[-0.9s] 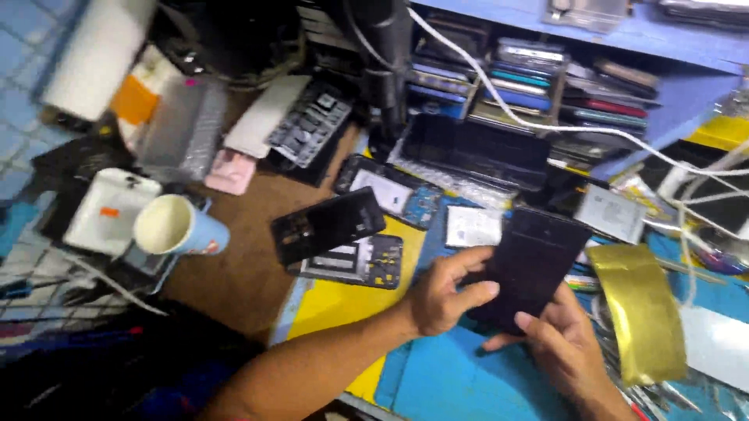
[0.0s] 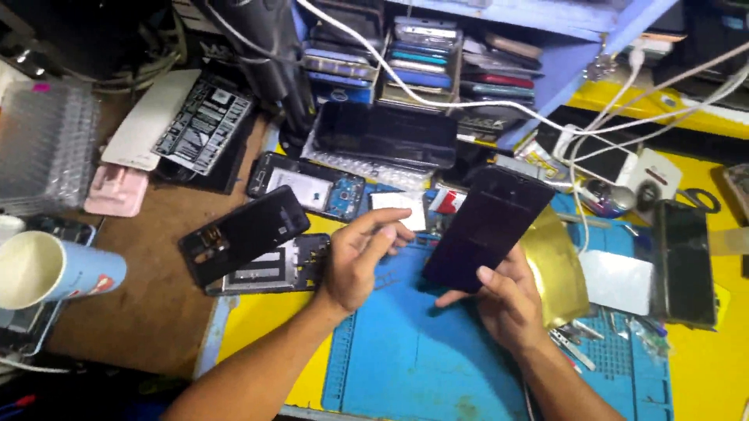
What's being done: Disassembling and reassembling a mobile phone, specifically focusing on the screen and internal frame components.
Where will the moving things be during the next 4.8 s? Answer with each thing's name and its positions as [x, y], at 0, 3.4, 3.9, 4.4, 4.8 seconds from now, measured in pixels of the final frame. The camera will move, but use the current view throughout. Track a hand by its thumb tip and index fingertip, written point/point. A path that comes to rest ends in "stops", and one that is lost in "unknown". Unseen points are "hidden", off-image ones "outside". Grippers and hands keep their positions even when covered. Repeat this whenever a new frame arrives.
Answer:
black smartphone with dark screen: [487, 229] hidden hidden [404, 240] [437, 254]

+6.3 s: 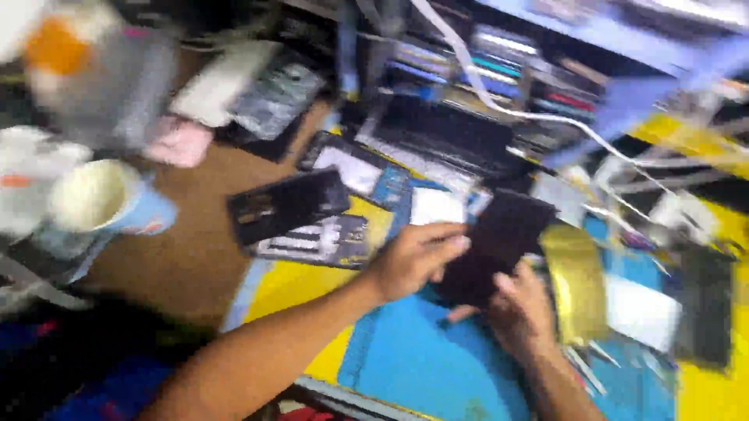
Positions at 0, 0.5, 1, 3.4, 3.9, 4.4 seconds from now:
black smartphone with dark screen: [495, 249] [494, 252] [494, 252] [502, 237] [496, 260] [470, 261]
right hand: [495, 281]/[478, 252] [492, 281]/[483, 253] [527, 274]/[487, 238] [504, 295]/[488, 282] [514, 294]/[489, 265] [517, 298]/[488, 270]

